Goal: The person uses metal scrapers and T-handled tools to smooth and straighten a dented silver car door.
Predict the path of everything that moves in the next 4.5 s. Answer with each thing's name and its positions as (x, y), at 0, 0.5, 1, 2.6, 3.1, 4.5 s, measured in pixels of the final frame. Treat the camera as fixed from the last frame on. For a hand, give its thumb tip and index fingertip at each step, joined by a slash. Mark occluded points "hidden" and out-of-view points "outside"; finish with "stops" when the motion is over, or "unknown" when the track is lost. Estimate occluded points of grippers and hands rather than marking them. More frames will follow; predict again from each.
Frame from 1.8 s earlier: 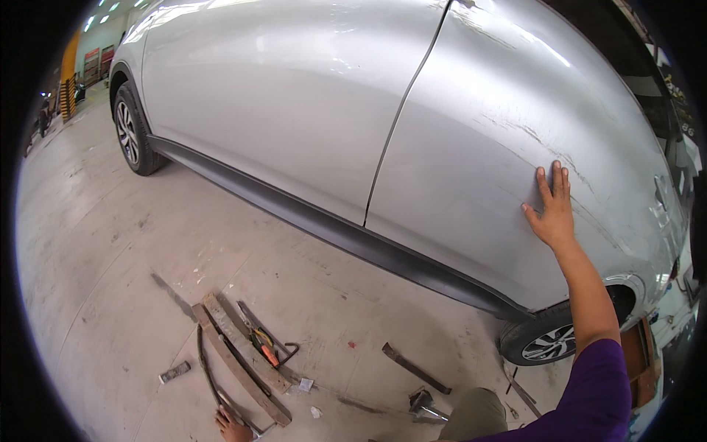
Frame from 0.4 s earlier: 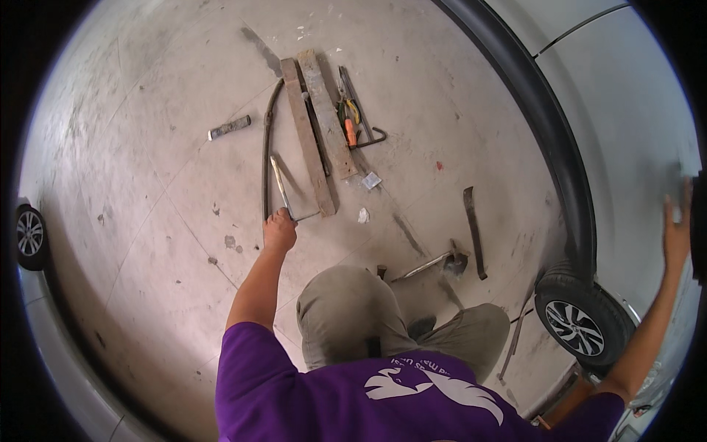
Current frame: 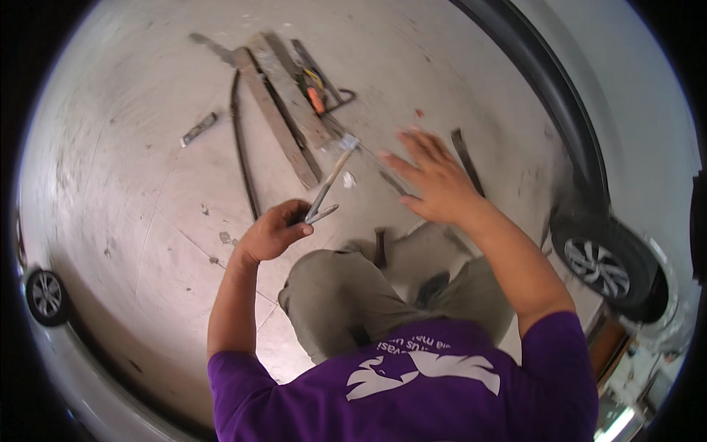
T-shaped metal pick hammer: (321, 194) (523, 253) (520, 284) (531, 319) (559, 358) (578, 281)
left hand: (312, 230)/(311, 213) (353, 224)/(355, 207) (303, 154)/(300, 142) (197, 17)/(213, 50) unknown
right hand: (411, 193)/(391, 153) (517, 268)/(520, 272) (505, 308)/(506, 317) (521, 337)/(519, 345) (545, 377)/(545, 386) (566, 312)/(559, 330)

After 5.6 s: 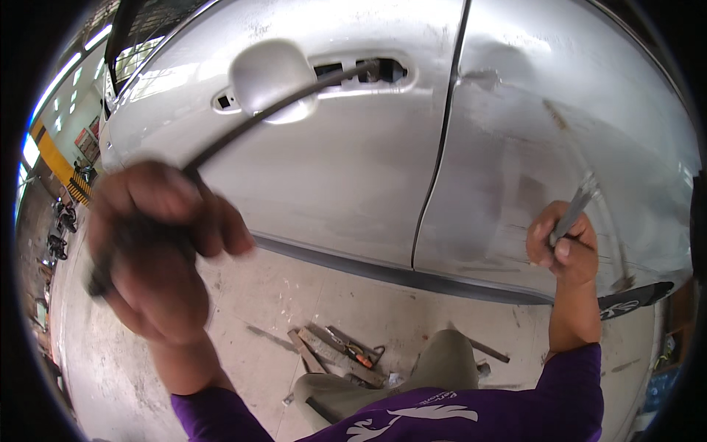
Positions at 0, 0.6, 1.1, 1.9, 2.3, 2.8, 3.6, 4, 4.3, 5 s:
T-shaped metal pick hammer: (578, 203) (581, 185) (585, 201) (588, 191) (523, 211) (378, 168) (382, 174) (379, 150) (387, 175) (403, 205)
dark metal rod with bent tip: (260, 116) (304, 109) (338, 111) hidden hidden hidden hidden hidden (259, 163) hidden
left hand: (105, 269)/(181, 187) (190, 147)/(161, 119) (212, 142)/(169, 133) (228, 169)/(173, 186) (207, 192)/(163, 204) (207, 179)/(170, 182) (204, 179)/(165, 170) (201, 184)/(161, 184) (201, 185)/(160, 190) (200, 137)/(169, 148)
right hand: (562, 247)/(542, 233) (567, 222)/(544, 206) (566, 237)/(545, 218) (567, 230)/(540, 197) (517, 252)/(519, 214) (446, 214)/(404, 206) (429, 204)/(400, 201) (437, 202)/(407, 192) (437, 199)/(404, 193) (443, 237)/(418, 230)

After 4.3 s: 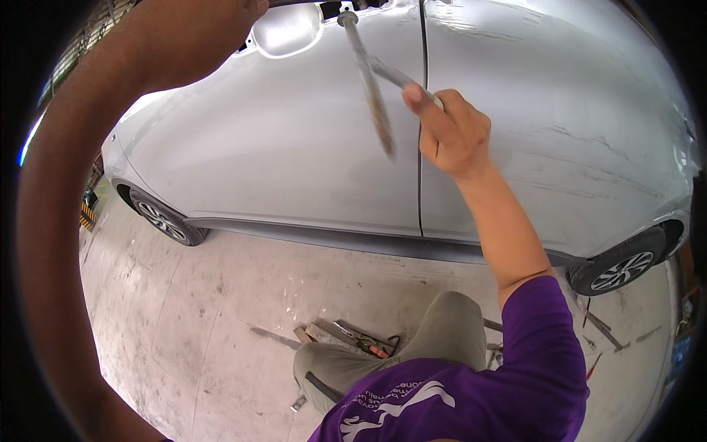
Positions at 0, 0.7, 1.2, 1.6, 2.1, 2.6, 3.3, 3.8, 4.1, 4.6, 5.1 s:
T-shaped metal pick hammer: (386, 73) (404, 116) (391, 86) (364, 54) (366, 47) (378, 45) (442, 151) (458, 157) (467, 160) (467, 170) (455, 170)
dark metal rod with bent tip: (298, 2) hidden hidden hidden hidden outside (288, 13) (273, 49) (295, 56) (277, 42) (286, 6)
left hand: (258, 3)/(212, 27) (250, 8)/(217, 25) (250, 15)/(219, 30) (252, 12)/(221, 27) (249, 12)/(219, 23) (243, 6)/(213, 15) (222, 48)/(211, 43) (250, 107)/(243, 85) (273, 115)/(265, 95) (240, 80)/(234, 80) (235, 10)/(217, 21)
right hand: (433, 101)/(401, 74) (446, 149)/(421, 128) (440, 122)/(409, 97) (427, 103)/(388, 76) (422, 105)/(387, 70) (434, 98)/(398, 63) (469, 183)/(455, 160) (475, 192)/(470, 176) (480, 197)/(478, 183) (482, 208)/(478, 190) (482, 204)/(473, 182)

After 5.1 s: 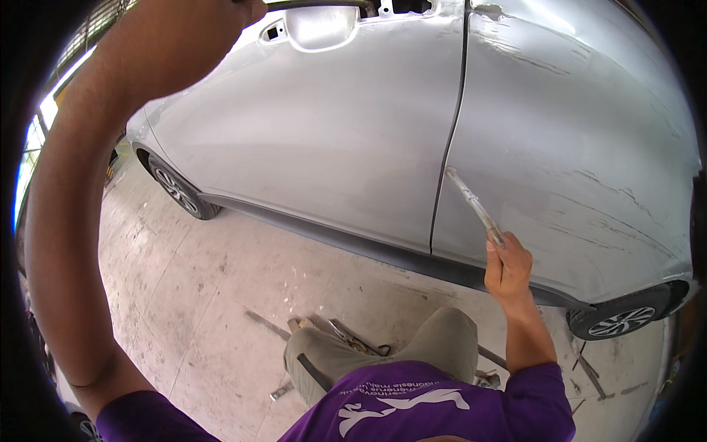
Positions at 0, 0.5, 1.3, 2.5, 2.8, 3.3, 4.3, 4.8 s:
T-shaped metal pick hammer: (473, 202) (465, 167) (388, 57) (404, 60) (404, 59) (456, 52) (406, 53) (398, 59)
dark metal rod with bent tip: (309, 3) (306, 9) hidden (290, 5) (288, 12) (297, 17) (285, 20) (280, 22)
left hand: (250, 6)/(233, 15) outside/(239, 15) (246, 8)/(232, 16) (238, 11)/(227, 16) (233, 15)/(225, 19) (226, 17)/(214, 25) (211, 18)/(204, 24) (235, 37)/(225, 42)
right hand: (494, 241)/(489, 219) (500, 201)/(484, 175) (448, 118)/(403, 86) (453, 118)/(419, 80) (465, 116)/(428, 80) (477, 107)/(448, 72) (459, 109)/(414, 73) (452, 107)/(417, 75)

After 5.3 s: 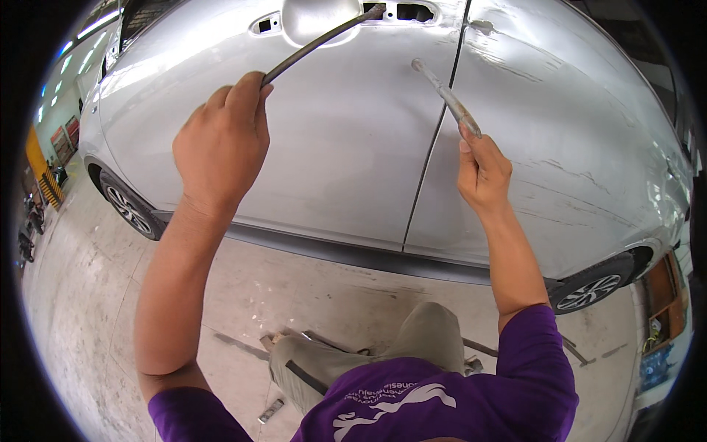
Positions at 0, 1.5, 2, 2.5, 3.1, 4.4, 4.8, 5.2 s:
T-shaped metal pick hammer: (449, 98) (391, 238) (400, 204) (508, 90) (459, 56) (427, 44) (473, 42) (442, 32)
dark metal rod with bent tip: (316, 43) (209, 319) (231, 381) hidden hidden (287, 292) (337, 303) (340, 299)
left hand: (264, 88)/(256, 81) (216, 339)/(228, 346) (236, 392)/(239, 397) (265, 336)/(268, 341) (270, 315)/(272, 319) (291, 292)/(293, 290) (344, 302)/(344, 300) (345, 300)/(344, 299)
right hand: (468, 144)/(462, 117) (421, 241)/(413, 233) (434, 220)/(424, 209) (507, 136)/(504, 112) (488, 115)/(472, 83) (469, 103)/(448, 74) (471, 99)/(456, 71) (471, 102)/(456, 74)

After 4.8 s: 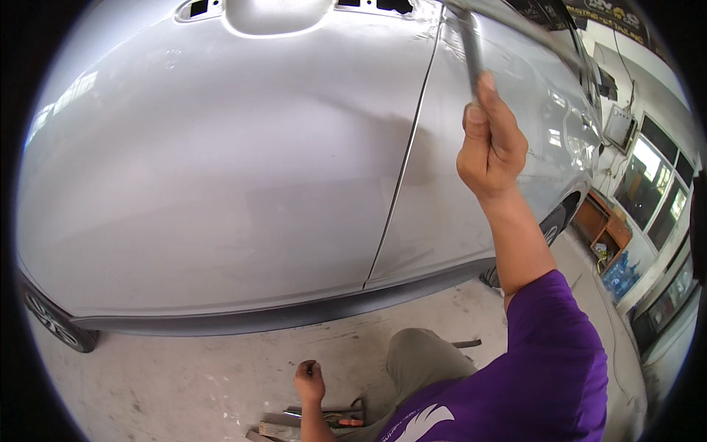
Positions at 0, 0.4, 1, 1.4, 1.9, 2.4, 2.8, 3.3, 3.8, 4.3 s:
T-shaped metal pick hammer: (471, 40) (433, 27) (421, 39) (428, 43) (433, 69) (437, 55) (445, 88) (462, 56) (488, 57) (486, 57)
right hand: (458, 103)/(453, 71) (457, 105)/(454, 74) (454, 108)/(449, 76) (463, 106)/(455, 75) (463, 122)/(460, 92) (455, 124)/(452, 91) (467, 139)/(468, 110) (482, 125)/(483, 95) (486, 122)/(489, 94) (477, 115)/(475, 86)

